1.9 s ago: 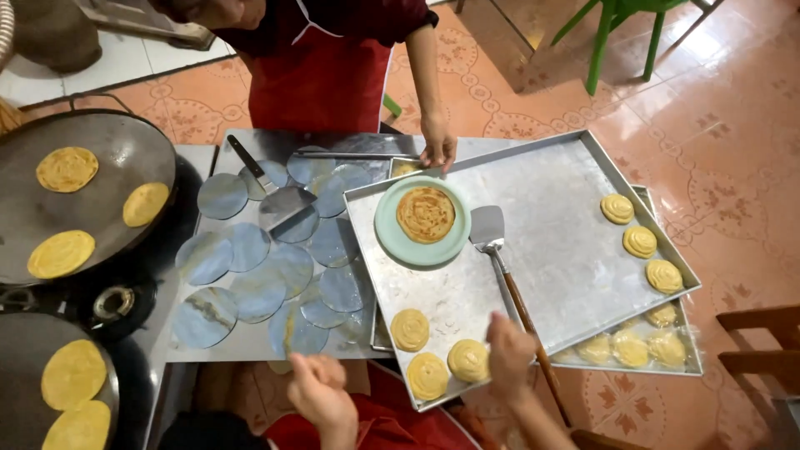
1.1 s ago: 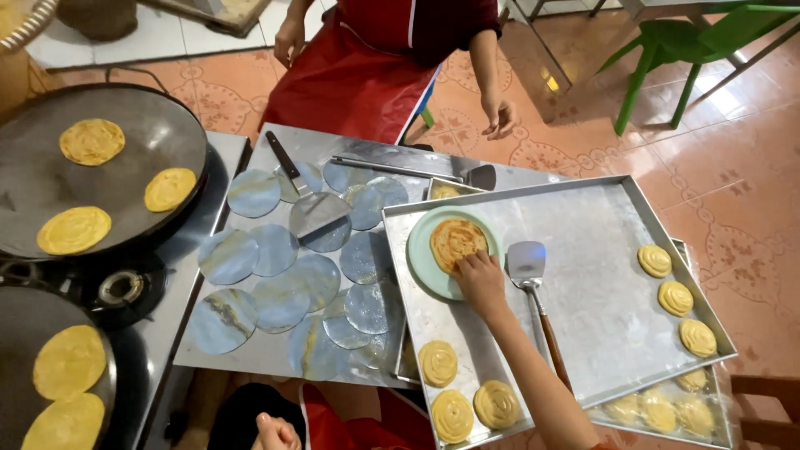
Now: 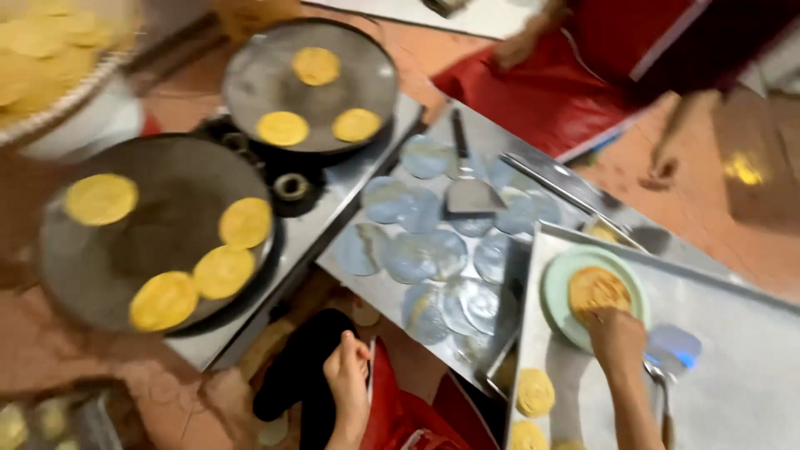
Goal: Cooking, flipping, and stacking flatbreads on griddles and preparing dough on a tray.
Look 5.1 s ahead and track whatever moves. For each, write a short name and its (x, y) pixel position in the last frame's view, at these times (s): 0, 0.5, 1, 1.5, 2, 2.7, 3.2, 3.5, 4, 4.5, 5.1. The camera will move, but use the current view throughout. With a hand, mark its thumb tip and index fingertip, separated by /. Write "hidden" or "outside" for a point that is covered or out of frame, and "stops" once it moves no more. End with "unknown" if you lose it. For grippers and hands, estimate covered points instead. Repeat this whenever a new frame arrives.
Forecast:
wooden-handled metal spatula: (665, 406) (665, 406) (665, 406) (671, 404) outside (677, 426) outside outside (724, 446) outside (662, 413)
browned cooked flatbread: (599, 295) (600, 277) stops
coiled yellow dough round: (534, 392) (534, 392) (534, 392) (534, 392) (534, 392) (540, 366) (561, 387) (557, 397) (572, 415) (565, 399) (442, 364)
coiled yellow dough round: (569, 445) (569, 445) (569, 445) (569, 445) (569, 445) (569, 445) (569, 445) (569, 445) (574, 420) (559, 406) (473, 374)
left hand: (343, 332)/(360, 353) (243, 283)/(268, 296) (453, 365)/(467, 402) (412, 337)/(422, 372) (555, 407)/(546, 364) (561, 411)/(541, 360) (534, 363)/(547, 361) (547, 389)/(548, 388) (559, 412)/(547, 386) (540, 370)/(558, 373) (442, 358)/(439, 335)
right hand: (587, 309)/(592, 308) (569, 316)/(563, 315) (625, 379)/(590, 404) (657, 422)/(660, 425) outside (693, 434)/(658, 402) outside outside/(764, 449) outside/(702, 431) outside (505, 366)/(464, 355)

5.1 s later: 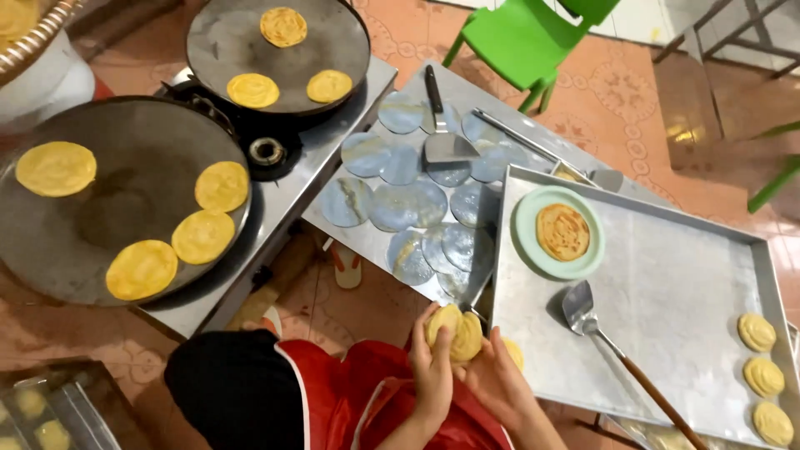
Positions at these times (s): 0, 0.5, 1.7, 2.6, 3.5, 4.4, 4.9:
coiled yellow dough round: (442, 329) (288, 281) (365, 228) hidden (143, 227) (150, 211) (152, 225)
coiled yellow dough round: (466, 337) (463, 235) (485, 252) stops
blue marbled round disc: (346, 201) (346, 201) (366, 231) (151, 193) (154, 212) (150, 210) (153, 225)
left hand: (438, 325)/(431, 304) (280, 285)/(288, 274) (341, 220)/(334, 215) (0, 249)/(25, 241) outside (5, 226)/(19, 226) (9, 226)/(30, 230)
right hand: (495, 327)/(455, 322) (459, 248)/(474, 230) (386, 215)/(382, 213) (161, 218)/(148, 189) (143, 212)/(126, 185) (159, 237)/(153, 208) (171, 244)/(156, 224)

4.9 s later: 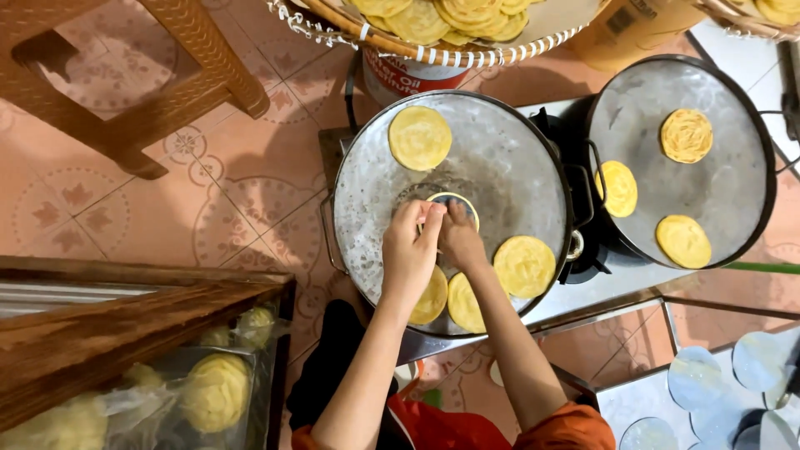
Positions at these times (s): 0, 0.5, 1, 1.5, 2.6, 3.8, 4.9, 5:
coiled yellow dough round: (451, 217) (470, 217) (511, 144) (490, 143) stops
blue marbled round disc: (451, 217) (470, 216) (511, 143) (490, 143) stops
blue marbled round disc: outside outside outside outside outside outside (471, 234) (462, 229)
left hand: (439, 207)/(438, 211) (440, 206)/(439, 207) (425, 212)/(427, 210) (586, 446)/(589, 440) outside outside (425, 242)/(412, 223) (421, 244)/(406, 223)
right hand: (438, 233)/(442, 204) (476, 243)/(460, 211) (530, 188)/(529, 153) outside outside outside (481, 253)/(470, 233) (480, 227)/(473, 208)

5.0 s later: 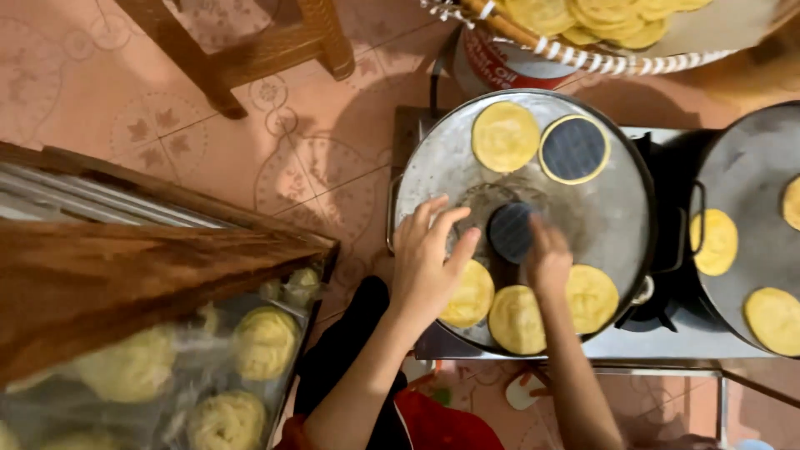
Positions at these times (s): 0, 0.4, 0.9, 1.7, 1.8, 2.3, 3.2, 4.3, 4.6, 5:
coiled yellow dough round: hidden hidden (485, 224) (492, 234) (491, 230) (496, 228) (596, 215) stops
blue marbled round disc: (515, 233) (505, 224) (503, 221) (492, 234) (491, 230) (496, 228) (596, 214) stops
left hand: (474, 234)/(463, 210) (461, 227)/(451, 205) (472, 229)/(463, 208) (487, 224)/(480, 210) (487, 224)/(480, 211) (491, 220)/(483, 206) (512, 239)/(510, 226) outside outside outside
right hand: (531, 236)/(528, 215) (490, 208)/(510, 175) (486, 203)/(505, 172) (462, 240)/(482, 213) (465, 242)/(479, 213) (514, 235)/(511, 209) (674, 439)/(687, 427) outside outside outside

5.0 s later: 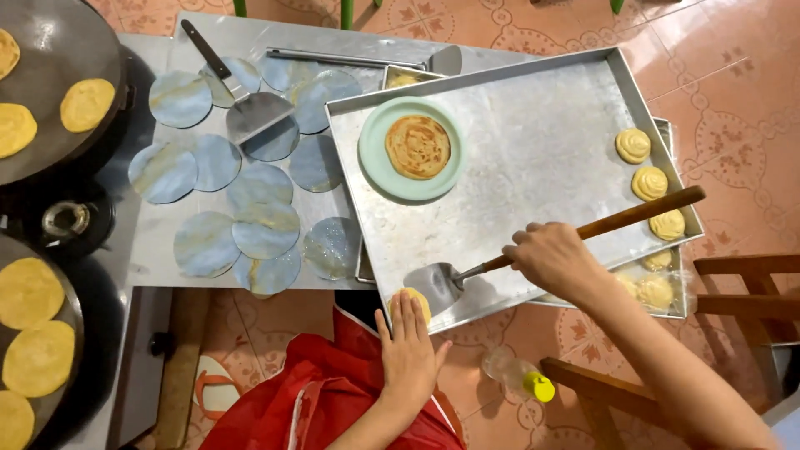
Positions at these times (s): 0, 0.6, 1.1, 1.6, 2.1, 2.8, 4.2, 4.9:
wooden-handled metal spatula: (538, 250) (526, 283) (566, 232) (551, 267) (562, 274) (594, 269) (523, 315) (523, 252)
browned cooked flatbread: (418, 146) (418, 146) (418, 146) (418, 146) (424, 159) (410, 287) (580, 335) (607, 315)
mint green plate: (412, 149) (412, 149) (412, 149) (412, 149) (420, 162) (410, 300) (591, 340) (617, 315)
large metal baking tray: (512, 185) (512, 185) (512, 185) (512, 185) (514, 204) (489, 247) (521, 243) (524, 247)
coiled yellow dough round: (411, 307) (409, 297) (319, 270) (269, 213) (270, 220) stops
coiled yellow dough round: (632, 145) (632, 145) (632, 145) (632, 145) (633, 141) (551, 107) (398, 151) (369, 220)
coiled yellow dough round: (649, 183) (649, 183) (649, 183) (649, 183) (652, 180) (585, 128) (423, 116) (375, 182)
coiled yellow dough round: (666, 222) (666, 222) (666, 222) (666, 222) (670, 219) (620, 148) (446, 84) (378, 139)
left hand: (449, 344)/(411, 298) (450, 332)/(404, 290) (299, 256)/(313, 246) (263, 205)/(251, 193) (407, 293)/(392, 275) (345, 297)/(330, 309) (399, 287)/(379, 267) (428, 255)/(409, 213)
right hand: (526, 255)/(527, 250) (539, 300)/(520, 268) (601, 270)/(613, 244) (561, 293)/(571, 288) (547, 297)/(560, 302) (588, 295)/(595, 292) (519, 345)/(531, 325) (495, 254)/(496, 250)

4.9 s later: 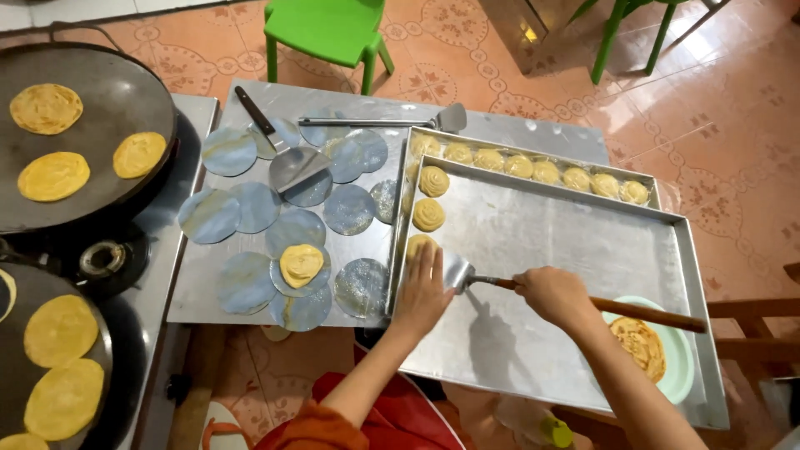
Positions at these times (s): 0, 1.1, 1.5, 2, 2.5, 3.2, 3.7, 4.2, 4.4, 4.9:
wooden-handled metal spatula: (550, 292) (531, 333) (538, 328) (528, 334) (539, 296) (537, 326) (520, 310) (530, 257) (583, 253) (521, 252)
coiled yellow dough round: (419, 247) (419, 247) (419, 247) (428, 270) (422, 264) (225, 293) (237, 294) stops
coiled yellow dough round: (428, 215) (428, 215) (428, 215) (428, 215) (428, 215) (428, 215) (416, 234) (419, 214) (414, 219) (420, 187)
left hand: (458, 298)/(439, 259) (406, 255)/(395, 262) (438, 291)/(421, 259) (438, 290)/(416, 261) (398, 258)/(402, 247) (299, 268)/(278, 249) (427, 252)/(413, 222) (440, 212)/(421, 206) (410, 208)/(413, 208) (422, 200)/(414, 180)
right hand: (523, 295)/(523, 292) (525, 334)/(520, 317) (519, 326)/(514, 317) (501, 323)/(499, 316) (573, 322)/(558, 291) (545, 328)/(543, 315) (487, 296)/(485, 293) (537, 270)/(536, 250) (585, 269)/(583, 250) (493, 244)/(492, 238)

